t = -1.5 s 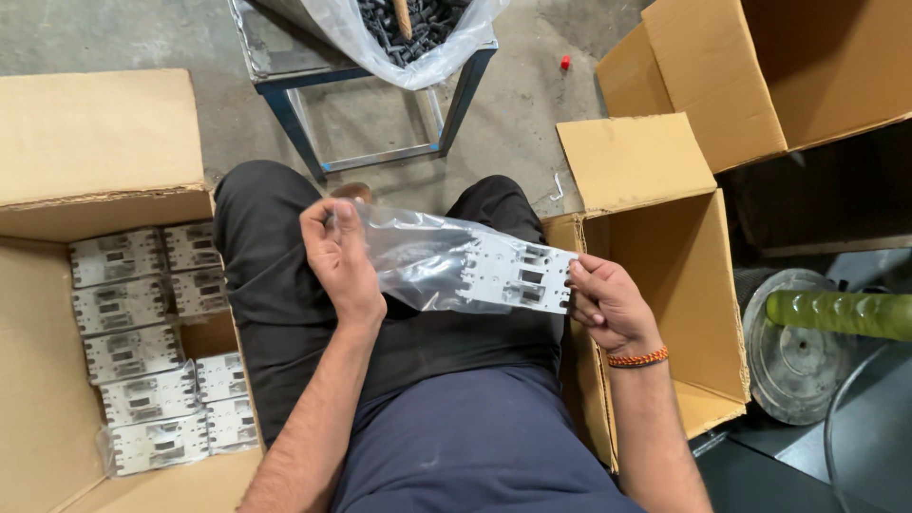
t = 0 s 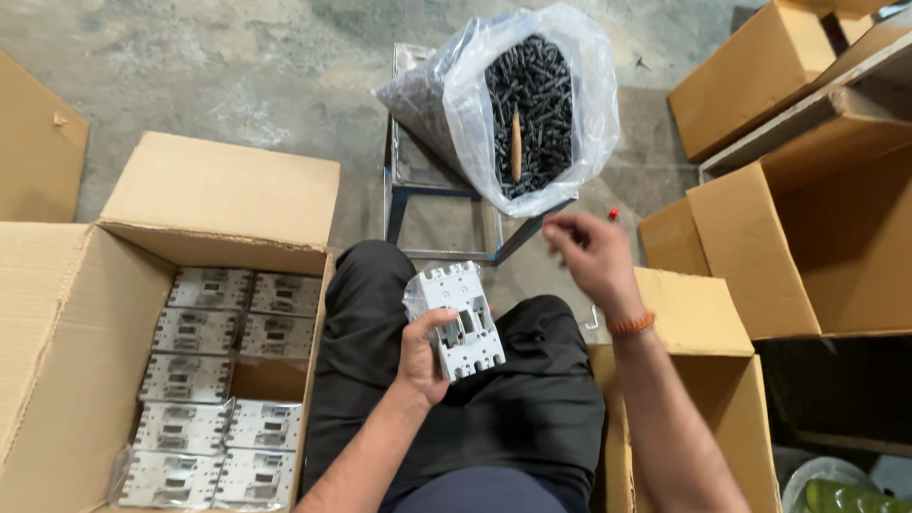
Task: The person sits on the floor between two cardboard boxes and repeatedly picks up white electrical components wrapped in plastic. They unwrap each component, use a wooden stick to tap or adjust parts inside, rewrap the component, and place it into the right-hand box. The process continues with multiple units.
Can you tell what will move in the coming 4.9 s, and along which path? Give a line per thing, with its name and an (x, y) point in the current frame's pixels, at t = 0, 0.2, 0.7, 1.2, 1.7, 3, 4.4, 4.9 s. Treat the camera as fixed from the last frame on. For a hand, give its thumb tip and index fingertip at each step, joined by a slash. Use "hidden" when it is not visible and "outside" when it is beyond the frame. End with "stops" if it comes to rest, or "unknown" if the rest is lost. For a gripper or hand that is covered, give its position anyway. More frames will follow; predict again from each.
white electrical component: (462, 319) (467, 317) (467, 312) (462, 315) (469, 339) (458, 315) (455, 330) (459, 335)
small clear plastic bag: (416, 296) (420, 292) (422, 289) (418, 293) (432, 317) (413, 295) (413, 305) (418, 308)
wooden-handled stick tool: (516, 145) (516, 145) (516, 145) (516, 145) (516, 145) (568, 252) (520, 347) (522, 349)
small black plastic pin: hidden hidden (540, 164) (505, 329) (483, 363) (476, 333) (475, 348) (477, 354)
left hand: (451, 314)/(475, 296) (456, 308)/(481, 295) (458, 305)/(475, 293) (456, 314)/(478, 295) (462, 338)/(471, 311) (448, 313)/(466, 296) (446, 327)/(475, 314) (449, 330)/(475, 319)
right hand: (547, 232)/(545, 226) (532, 171)/(531, 158) (539, 163)/(540, 156) (523, 336)/(521, 321) (499, 371)/(494, 359) (591, 246)/(588, 239) (532, 351)/(522, 332) (525, 353)/(518, 339)

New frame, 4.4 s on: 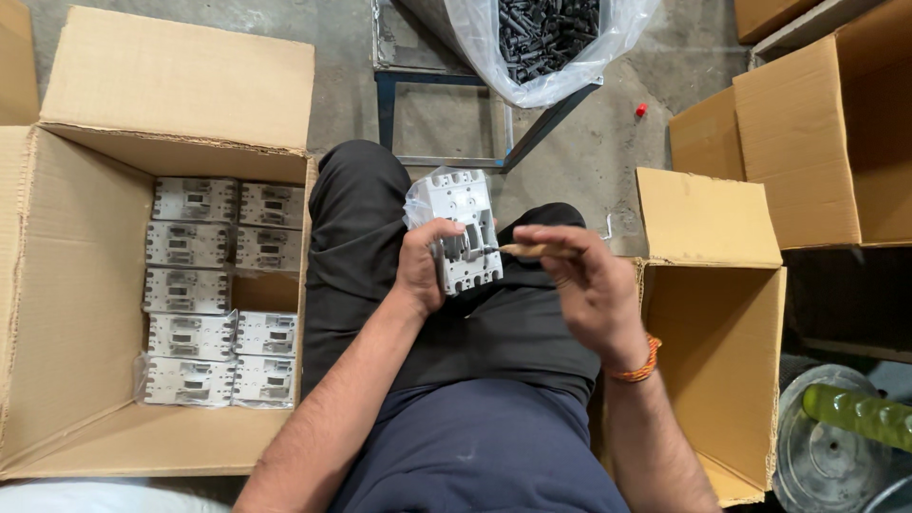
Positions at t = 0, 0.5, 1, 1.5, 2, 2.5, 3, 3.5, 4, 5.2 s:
white electrical component: (465, 231) (469, 237) (467, 231) (470, 229) (487, 225) (567, 292) (540, 307) (531, 289) (532, 285) (545, 307)
small clear plastic bag: (419, 202) (424, 206) (417, 209) (420, 206) (454, 232) (498, 260) (514, 280) (525, 274) (540, 276) (501, 216)
wooden-handled stick tool: (536, 249) (538, 251) (553, 248) (550, 22) (525, 26) stops
left hand: (456, 227)/(487, 215) (459, 230)/(487, 220) (456, 234)/(471, 202) (461, 221)/(477, 198) (434, 211)/(469, 192) (440, 222)/(459, 208) (455, 226)/(462, 230) (467, 227)/(456, 211) (517, 264)/(502, 263) (513, 250)/(504, 251)
right hand: (551, 251)/(542, 230) (542, 254)/(537, 237) (561, 242)/(575, 235) (559, 74)/(581, 43) (510, 261)/(494, 253) (582, 310)/(599, 261) (556, 344)/(574, 275) (592, 334)/(582, 303) (553, 330)/(546, 305) (579, 350)/(587, 316)

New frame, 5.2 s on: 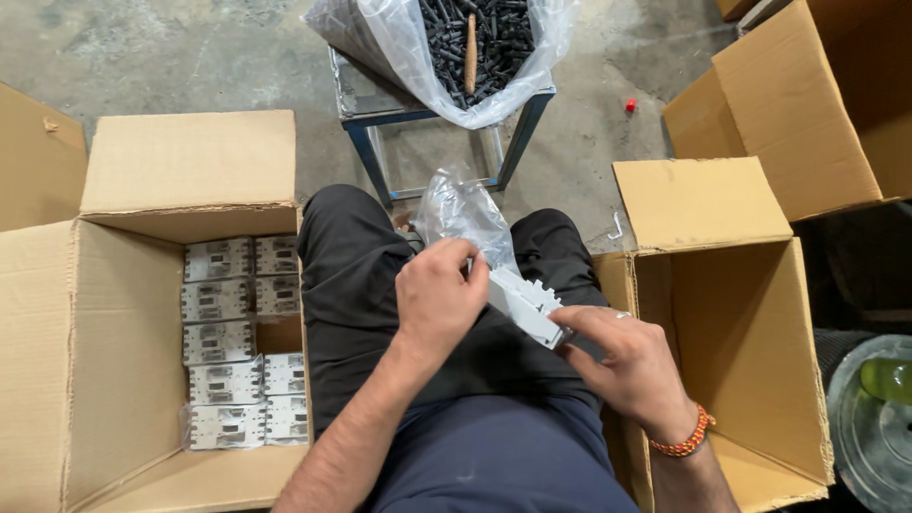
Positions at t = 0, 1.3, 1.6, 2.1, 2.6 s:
white electrical component: (522, 304) (516, 318) (491, 329) (486, 342) (658, 310)
small clear plastic bag: (465, 225) (509, 280) (492, 325) (483, 344) (655, 312)
left hand: (481, 255)/(474, 257) (552, 363)/(542, 302) (504, 343)/(491, 292) (475, 319)/(478, 312) (338, 271)/(323, 282)
right hand: (564, 341)/(564, 306) (532, 301)/(506, 296) (514, 305)/(495, 281) (510, 337)/(508, 313) (676, 320)/(664, 313)

